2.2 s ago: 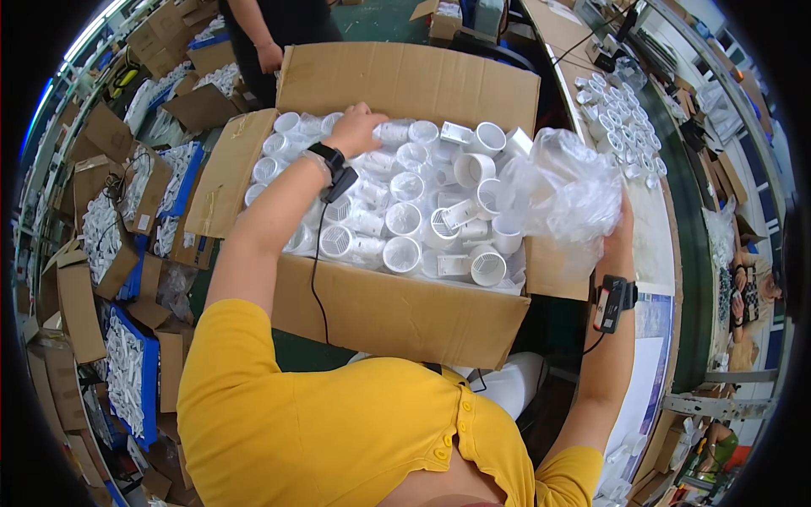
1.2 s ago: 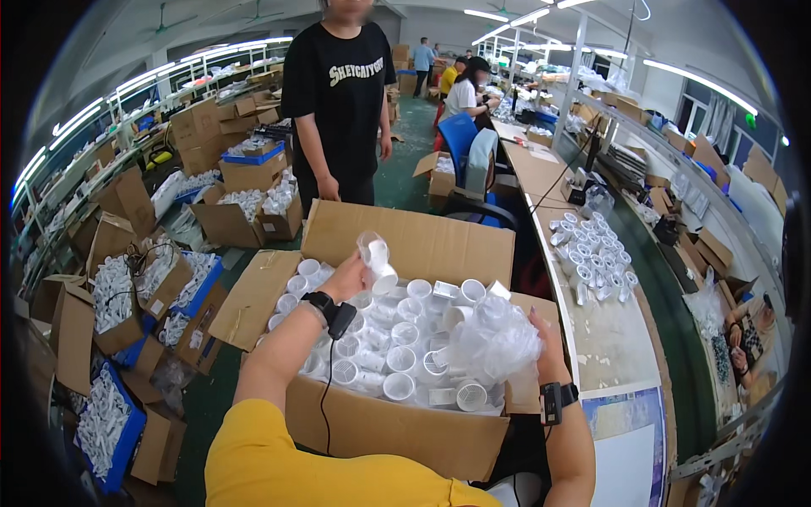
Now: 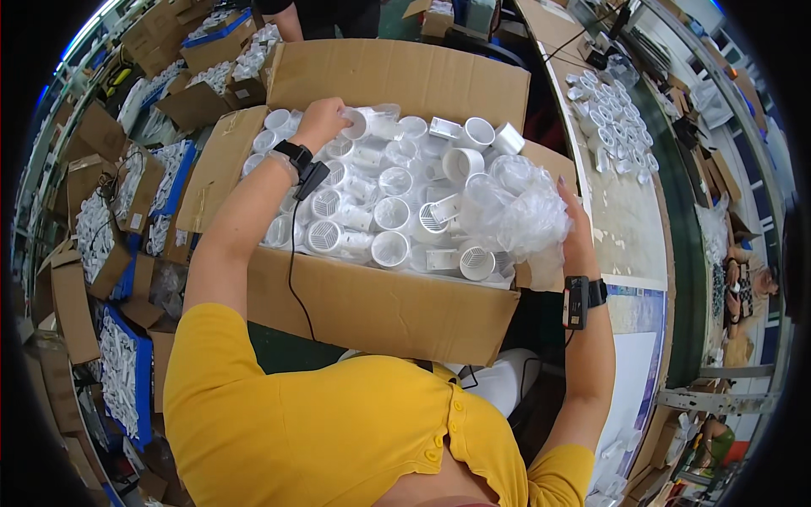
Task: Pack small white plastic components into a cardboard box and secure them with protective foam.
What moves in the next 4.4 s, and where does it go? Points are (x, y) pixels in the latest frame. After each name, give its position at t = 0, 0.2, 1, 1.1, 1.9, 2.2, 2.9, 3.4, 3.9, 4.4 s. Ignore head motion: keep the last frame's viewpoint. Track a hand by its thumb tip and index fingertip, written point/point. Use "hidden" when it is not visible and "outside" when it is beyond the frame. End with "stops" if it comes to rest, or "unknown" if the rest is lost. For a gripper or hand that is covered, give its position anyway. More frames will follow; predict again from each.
bundle of clear plastic bags: (516, 209) (514, 209) (481, 188) (495, 189) (493, 204) (467, 186) (492, 218) (436, 202) (488, 232) (492, 237)
white plastic fan housing: (412, 129) (412, 129) (412, 129) (413, 127) (414, 121) (414, 131) (414, 152) (421, 161) (429, 172) (429, 172)
left hand: (349, 125)/(341, 113) (353, 121)/(338, 119) (441, 113)/(445, 113) (422, 120)/(423, 114) (413, 89)/(414, 90) (467, 129)/(471, 131) (426, 139)/(425, 133) (450, 138)/(453, 137) (345, 146)/(361, 132) (331, 143)/(335, 134)
right hand: (562, 184)/(545, 177) (559, 184)/(541, 180) (500, 171)/(505, 176) (519, 175)/(519, 184) (526, 172)/(522, 176) (488, 152)/(493, 147) (526, 194)/(527, 189) (456, 167)/(457, 145) (513, 209)/(507, 203) (516, 217)/(509, 211)

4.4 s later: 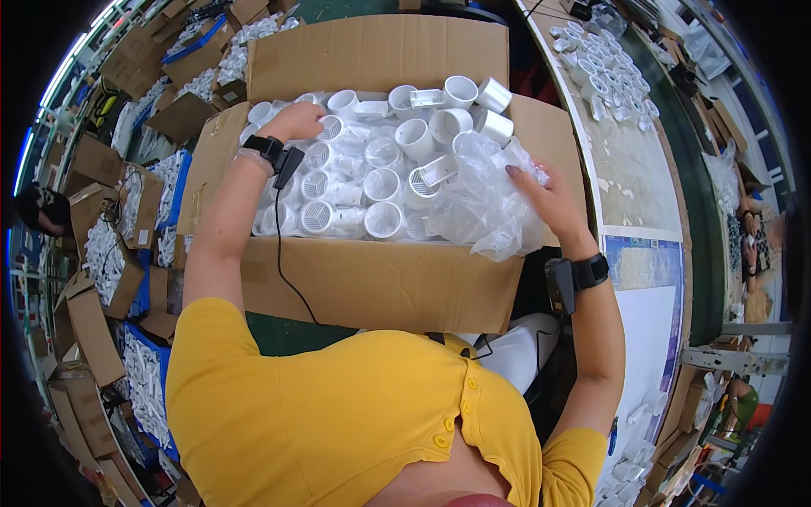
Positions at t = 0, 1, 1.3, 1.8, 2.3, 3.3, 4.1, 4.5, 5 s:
bundle of clear plastic bags: (489, 196) (483, 192) (479, 189) (435, 154) (504, 163) (507, 188) (470, 182) (435, 186) (534, 195)
white plastic fan housing: (329, 128) (342, 116) (337, 120) hidden hidden (348, 130) stops
white plastic fan housing: (383, 152) (383, 152) (383, 152) (383, 152) (383, 152) (384, 152) (379, 149) (391, 152) (406, 156)
left hand: (318, 126)/(321, 117) (320, 87)/(321, 94) (321, 73)/(316, 77) (399, 93)/(394, 79) (336, 121)/(311, 111) (386, 159)/(389, 145) (383, 113)/(382, 112) (409, 129)/(418, 120) (390, 187)/(398, 179)
right hand: (511, 172)/(504, 167) (505, 165)/(499, 159) (501, 164)/(496, 159) (466, 130)/(464, 112) (535, 135)/(530, 123) (542, 161)/(538, 150) (497, 149)/(498, 127) (463, 158)/(458, 137) (579, 161)/(566, 152)

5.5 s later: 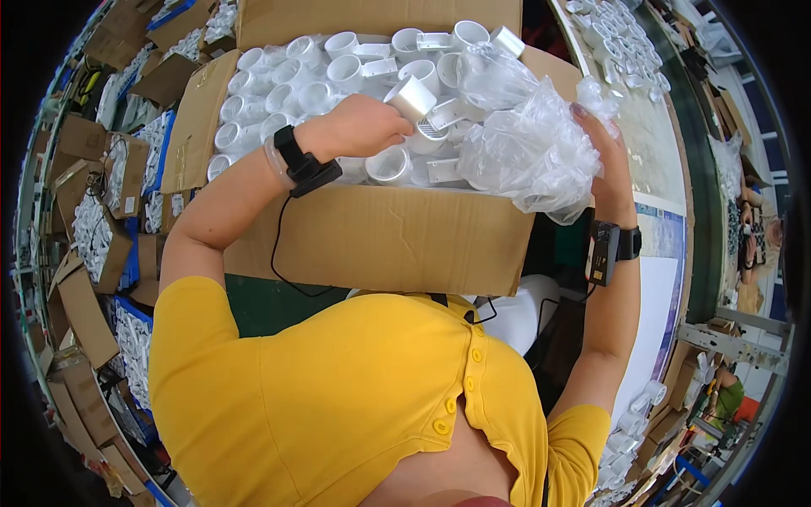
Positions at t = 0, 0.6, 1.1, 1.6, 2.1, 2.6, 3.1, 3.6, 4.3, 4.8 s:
bundle of clear plastic bags: (532, 150) (508, 155) (531, 168) (506, 181) (496, 181) (511, 171) (503, 166) (496, 164) (489, 171) (489, 176)
white plastic fan housing: hidden (401, 124) (376, 117) (352, 110) stops
white plastic fan housing: (387, 164) (387, 164) (387, 164) (404, 151) hidden hidden hidden hidden hidden hidden
left hand: (400, 143)/(401, 137) (433, 82)/(427, 84) (416, 144)/(419, 138) (429, 164)/(426, 160) (338, 65)/(347, 57) (305, 91)/(298, 88) (267, 40)/(273, 42) (292, 134)/(291, 122) (293, 118)/(288, 111) (298, 92)/(292, 98)
right hand: (579, 113)/(569, 103) (539, 117)/(535, 99) (559, 126)/(557, 112) (527, 143)/(526, 119) (528, 140)/(520, 125) (554, 127)/(542, 110) (544, 117)/(535, 105) (532, 119)/(525, 109) (525, 132)/(519, 121) (525, 137)/(520, 125)

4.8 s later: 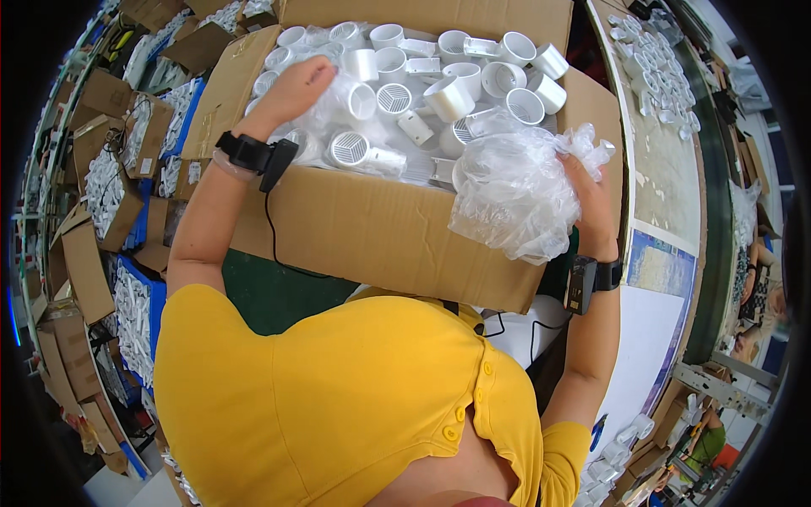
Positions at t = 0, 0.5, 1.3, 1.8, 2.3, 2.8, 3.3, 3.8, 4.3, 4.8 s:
bundle of clear plastic bags: (520, 190) (460, 141) (516, 137) (514, 119) (451, 79) (491, 105) (495, 108) (509, 114) stops
white plastic fan housing: (359, 101) (382, 126) (414, 162) stops
white plastic fan housing: (350, 148) (355, 146) (361, 144) (376, 125) stops
white plastic fan housing: hidden hidden hidden (297, 145) (297, 145) (297, 145) (301, 148) (296, 120) (352, 146) (352, 146)
left hand: (337, 76)/(330, 81) (458, 61)/(468, 57) (339, 143)/(364, 117) (367, 84)/(377, 83) (453, 93)/(472, 87) (291, 82)/(308, 71) (308, 151)/(313, 132) (280, 95)/(285, 97) (315, 125)/(326, 114) (306, 95)/(312, 84)
right hand: (561, 156)/(556, 144) (496, 98)/(489, 70) (555, 104)/(554, 87) (566, 97)/(565, 80) (475, 106)/(479, 80) (508, 111)/(523, 88) (519, 115)/(531, 94) (529, 120)/(539, 97) stops

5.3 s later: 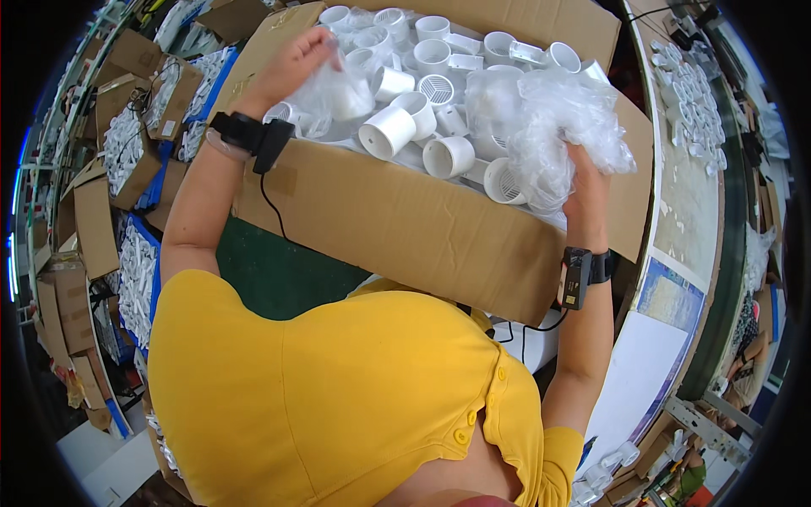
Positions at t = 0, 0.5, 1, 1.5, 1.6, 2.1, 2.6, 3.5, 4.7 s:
white plastic fan housing: (390, 20) (390, 20) (390, 20) (384, 38) (383, 41) (397, 41) stops
left hand: (331, 57)/(339, 52) (369, 59)/(373, 46) (365, 7)/(361, 8) (386, 46)/(387, 40) (385, 32)/(384, 27) outside/(405, 2) (397, 5)/(389, 2) (404, 12)/(396, 4) outside

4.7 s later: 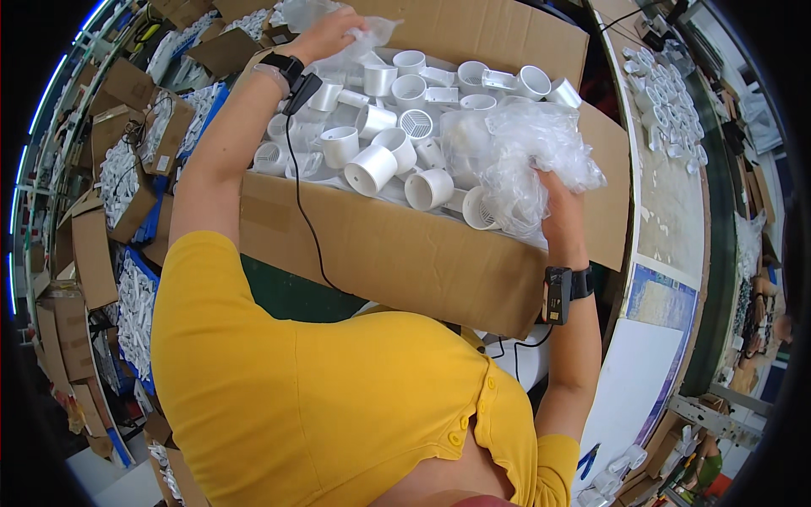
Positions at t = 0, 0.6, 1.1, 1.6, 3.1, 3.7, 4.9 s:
bundle of clear plastic bags: (522, 157) (528, 157) (527, 161) (519, 160) (530, 166) hidden (466, 105)
white plastic fan housing: hidden (328, 53) (328, 53) (328, 53) (306, 29) (308, 39) (313, 57)
left hand: (362, 36)/(368, 23) (291, 35)/(294, 27) (312, 57)/(312, 50) (323, 56)/(319, 52) (289, 3)/(274, 2) (292, 9)/(276, 6) (499, 184)/(522, 161)

